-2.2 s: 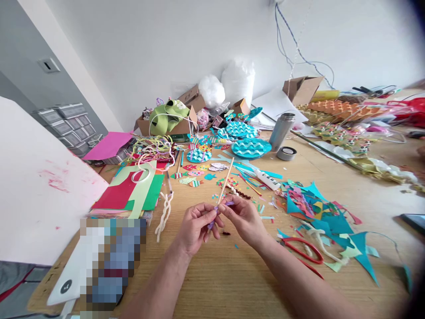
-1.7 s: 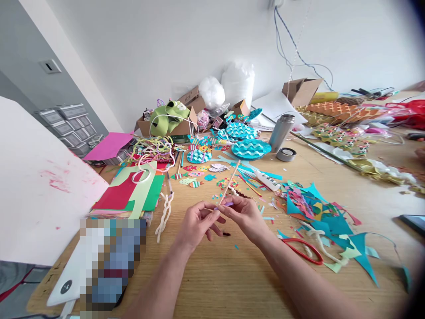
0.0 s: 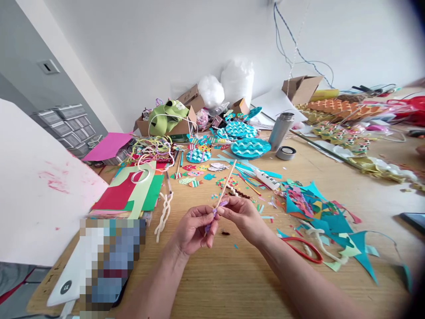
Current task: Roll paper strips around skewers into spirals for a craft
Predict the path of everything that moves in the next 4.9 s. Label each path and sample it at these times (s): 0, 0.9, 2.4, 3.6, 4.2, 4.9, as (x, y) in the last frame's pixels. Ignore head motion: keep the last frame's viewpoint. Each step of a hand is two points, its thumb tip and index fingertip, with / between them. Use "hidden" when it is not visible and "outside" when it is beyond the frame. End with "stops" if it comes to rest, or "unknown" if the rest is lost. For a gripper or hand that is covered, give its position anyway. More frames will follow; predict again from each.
left hand: (214, 215)/(217, 219) (214, 210)/(216, 209) (218, 211)/(217, 209) (215, 210)/(215, 205) (217, 208)/(217, 213) (219, 211)/(215, 210)

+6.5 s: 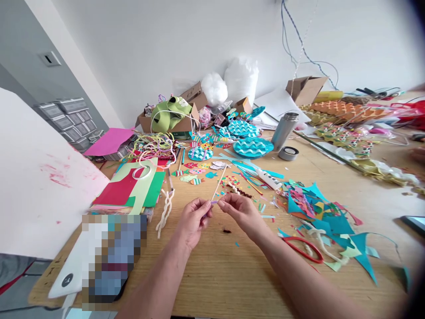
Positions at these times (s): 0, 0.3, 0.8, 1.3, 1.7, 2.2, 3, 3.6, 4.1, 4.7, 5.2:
wooden skewer: (218, 186) (221, 187) (224, 189) (224, 192) (223, 189) (222, 189) (223, 190) (223, 192) (224, 193) (221, 190) (225, 192)
purple pipe cleaner: (212, 205) (214, 206) (215, 208) (213, 214) (212, 212) (211, 214) (214, 212) stops
left hand: (213, 202)/(210, 209) (216, 204)/(211, 210) (219, 206)/(213, 212) (219, 208)/(214, 212) (217, 207)/(213, 210) (217, 205)/(215, 210) (217, 207)/(218, 211) (217, 210)/(216, 213) (220, 209)/(217, 214) stops

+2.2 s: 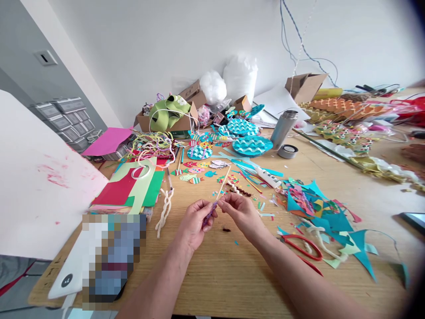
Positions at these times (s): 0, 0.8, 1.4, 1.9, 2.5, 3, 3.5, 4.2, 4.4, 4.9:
wooden skewer: (221, 188) (222, 189) (222, 191) (224, 192) (221, 189) (224, 191) (226, 193) (227, 195) (228, 196) (230, 197)
purple pipe cleaner: (211, 213) (213, 211) (214, 212) (215, 211) (214, 210) (215, 210) (216, 214) (217, 213) (218, 217) (219, 217)
left hand: (217, 205)/(214, 209) (217, 206)/(217, 210) (217, 209)/(216, 212) (219, 208)/(216, 214) (217, 206)/(214, 211) (220, 206)/(215, 212) (222, 206)/(219, 213) (222, 207)/(218, 216) (223, 208)/(219, 219) (223, 210)/(219, 220)
right hand: (217, 201)/(220, 206) (220, 201)/(220, 208) (217, 202)/(219, 206) (218, 202)/(220, 207) (219, 200)/(217, 207) (219, 200)/(220, 208) (219, 200)/(224, 209) (218, 201)/(223, 212) stops

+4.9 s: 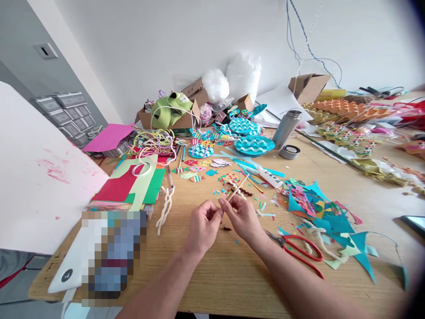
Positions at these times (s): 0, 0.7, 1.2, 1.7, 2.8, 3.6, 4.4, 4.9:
wooden skewer: (232, 196) (230, 193) (226, 191) (225, 191) (226, 194) (251, 185) (246, 244) (246, 244)
purple pipe cleaner: (221, 215) (220, 210) (215, 213) (217, 210) (217, 218) (212, 212) (212, 213) (216, 223)
left hand: (225, 209)/(221, 218) (224, 207)/(220, 215) (221, 205)/(217, 211) (220, 205)/(215, 212) (223, 205)/(228, 210) (219, 204)/(224, 209) (219, 204)/(220, 204) (226, 212)/(226, 214)
right hand: (219, 200)/(226, 212) (226, 194)/(225, 209) (224, 195)/(221, 206) (219, 200)/(222, 207) (225, 194)/(223, 201) (252, 178)/(249, 187) (224, 201)/(226, 207) (222, 205)/(226, 213)

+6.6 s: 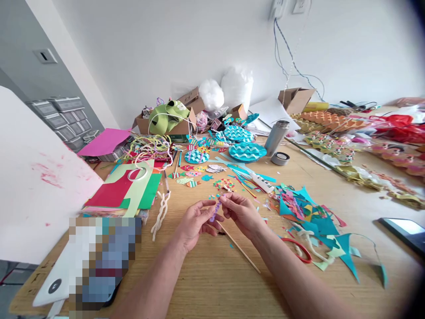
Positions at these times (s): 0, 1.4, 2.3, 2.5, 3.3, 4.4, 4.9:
purple pipe cleaner: (216, 211) (221, 205) (221, 202) (221, 203) (213, 219) (201, 202) (205, 203)
left hand: (217, 208)/(217, 205) (223, 220)/(221, 222) (219, 213)/(219, 217) (220, 214)/(219, 219) (219, 213)/(220, 213) (207, 202)/(208, 207) (209, 204)/(210, 212)
right hand: (222, 199)/(223, 203) (220, 197)/(223, 208) (231, 189)/(224, 200) (225, 194)/(222, 200) (220, 199)/(219, 206) (212, 208)/(208, 208) (212, 212)/(210, 217)

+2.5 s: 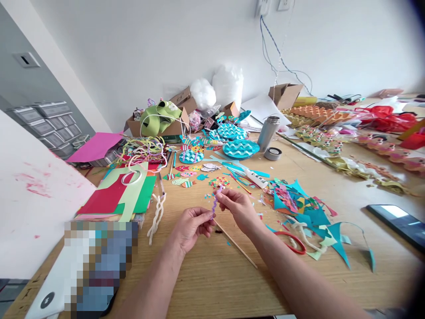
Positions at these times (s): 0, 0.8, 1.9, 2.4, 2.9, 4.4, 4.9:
purple pipe cleaner: (216, 202) (208, 218) (196, 203) (199, 202) (205, 207) (197, 198) (204, 202)
brown pipe cleaner spiral: (222, 193) (222, 193) (222, 193) (222, 193) (222, 193) (225, 193) (207, 199)
left hand: (215, 213)/(214, 218) (214, 212)/(216, 211) (201, 202)/(203, 207) (204, 203)/(205, 212) (207, 206)/(208, 214) (202, 205)/(202, 202) (208, 208)/(206, 206)
right hand: (219, 193)/(216, 198) (214, 198)/(213, 205) (207, 207)/(203, 208) (207, 212)/(205, 216) (208, 212)/(206, 220) (230, 202)/(231, 207) (209, 204)/(211, 210)

